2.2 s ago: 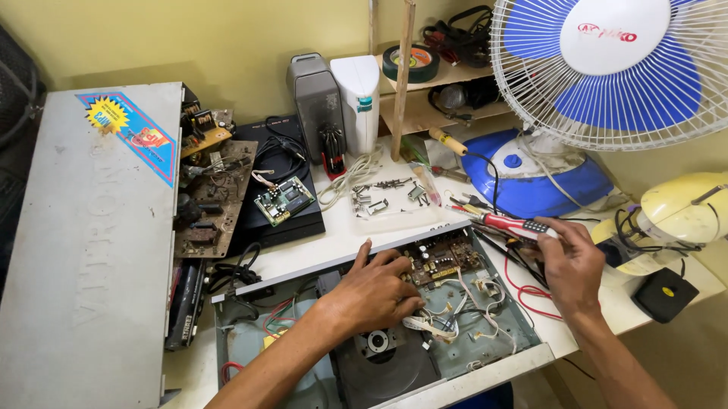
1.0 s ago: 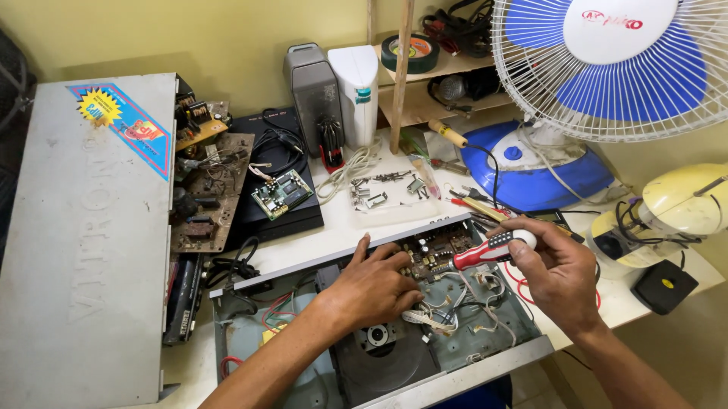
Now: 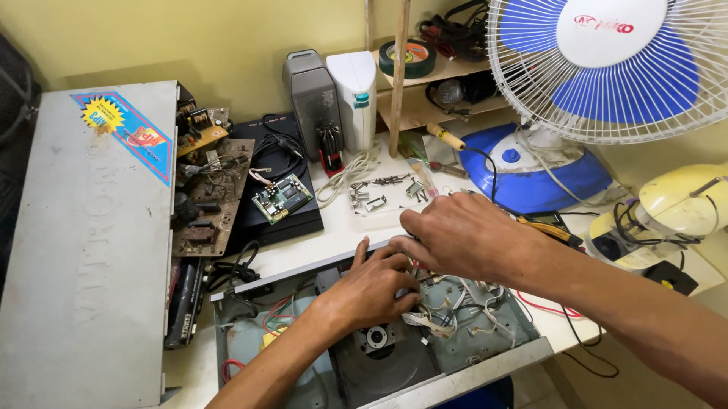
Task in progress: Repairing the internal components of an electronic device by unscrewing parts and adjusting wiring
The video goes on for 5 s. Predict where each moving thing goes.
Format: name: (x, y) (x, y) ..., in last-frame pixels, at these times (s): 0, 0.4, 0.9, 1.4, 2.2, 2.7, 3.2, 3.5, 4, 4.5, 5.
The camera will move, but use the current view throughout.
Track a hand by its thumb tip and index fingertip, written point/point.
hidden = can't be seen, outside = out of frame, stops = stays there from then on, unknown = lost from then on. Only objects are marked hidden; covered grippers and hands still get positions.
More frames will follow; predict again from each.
red and white screwdriver: (416, 262) (420, 261) (424, 259) (435, 253) (426, 258) (419, 262) (422, 267) (423, 265) (424, 262) (425, 259) (432, 249)
left hand: (417, 300)/(417, 293) (419, 298)/(409, 288) (419, 301)/(411, 290) (420, 299)/(409, 292) (421, 276)/(418, 280) (419, 270)/(416, 270) (428, 277)/(420, 275) (433, 277)/(424, 275) (429, 278)/(425, 272) (409, 273)/(414, 272) (407, 277)/(419, 268)
right hand: (400, 233)/(422, 235) (407, 255)/(415, 246) (408, 240)/(441, 238) (419, 229)/(456, 235) (395, 252)/(445, 261) (376, 235)/(404, 250) (453, 244)/(401, 266) (414, 251)/(429, 245) (426, 255)/(406, 246) (422, 259)/(422, 253) (430, 253)/(424, 236)

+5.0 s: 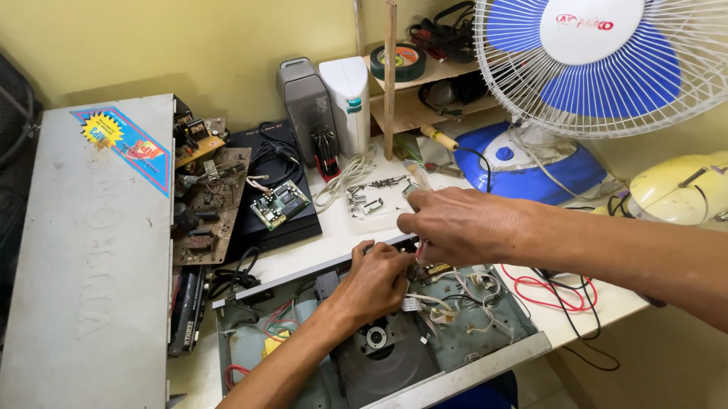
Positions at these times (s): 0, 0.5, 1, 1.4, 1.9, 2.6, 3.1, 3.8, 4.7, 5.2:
red and white screwdriver: (422, 248) (436, 245) (461, 206) (455, 187) (462, 189) (499, 239) (500, 246) (506, 245) stops
left hand: (402, 277)/(414, 267) (399, 275)/(416, 252) (400, 244)/(403, 230) (384, 212)/(387, 207) (377, 196)/(379, 187) (397, 225)/(383, 230) (406, 250)/(371, 266) (409, 253)/(368, 266) (402, 256)/(379, 266) (402, 258)/(398, 241)
right hand: (420, 251)/(414, 235) (451, 252)/(436, 243) (467, 214)/(458, 200) (456, 195)/(449, 179) (466, 197)/(464, 180) (506, 258)/(508, 233) (506, 260)/(505, 241) (520, 260)/(519, 244) stops

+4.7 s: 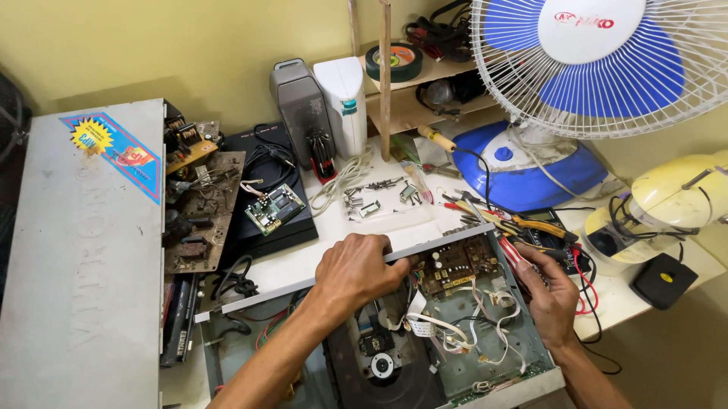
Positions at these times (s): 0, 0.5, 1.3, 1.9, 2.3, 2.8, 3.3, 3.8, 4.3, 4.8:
red and white screwdriver: (511, 252) (507, 249) (517, 249) (495, 252) (496, 263) stops
left hand: (400, 261)/(377, 270) (400, 262)/(397, 244) (399, 263)/(397, 251) (397, 265)/(398, 256) (395, 263)/(397, 256) (396, 263)/(396, 249) (407, 286)/(411, 264) (394, 295)/(408, 278) stops
right hand: (522, 265)/(520, 247) (518, 265)/(518, 247) (506, 269)/(497, 253) (500, 284)/(489, 263) (512, 292)/(493, 270) (514, 293)/(495, 273) (498, 288)/(487, 275) (492, 286)/(487, 271) (485, 274)/(482, 265) (490, 277)/(482, 261)

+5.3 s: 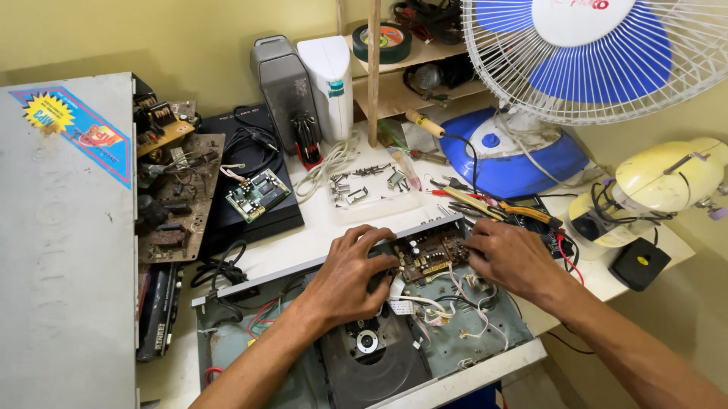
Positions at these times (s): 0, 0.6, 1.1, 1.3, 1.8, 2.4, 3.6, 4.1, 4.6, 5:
left hand: (384, 282)/(398, 266) (385, 282)/(398, 265) (386, 281)/(399, 266) (385, 282)/(399, 267) (386, 282)/(399, 267) (386, 282)/(398, 266) (387, 280)/(399, 265) (408, 255)/(405, 240) (456, 261)/(461, 235) (456, 258)/(464, 239)
right hand: (469, 256)/(471, 251) (483, 246)/(463, 244) (500, 238)/(480, 234) (497, 236)/(482, 236) (496, 239)/(477, 242) (495, 260)/(488, 259) (470, 258)/(474, 258) (472, 256)/(474, 254) (469, 265)/(479, 260) (470, 267)/(486, 265)

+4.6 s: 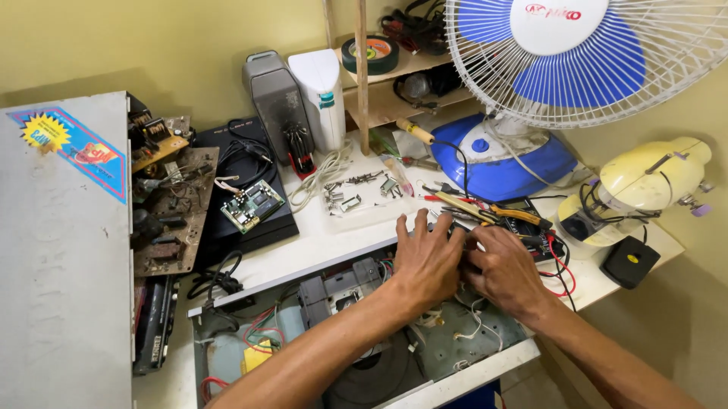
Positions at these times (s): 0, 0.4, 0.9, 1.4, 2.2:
left hand: (449, 265)/(453, 239) (449, 263)/(457, 243) (454, 256)/(457, 243) (451, 255)/(457, 243) (401, 260)/(372, 239)
right hand: (463, 269)/(472, 264) (464, 271)/(479, 268) (467, 270)/(469, 263) (468, 268)/(469, 263) (487, 297)/(486, 267)

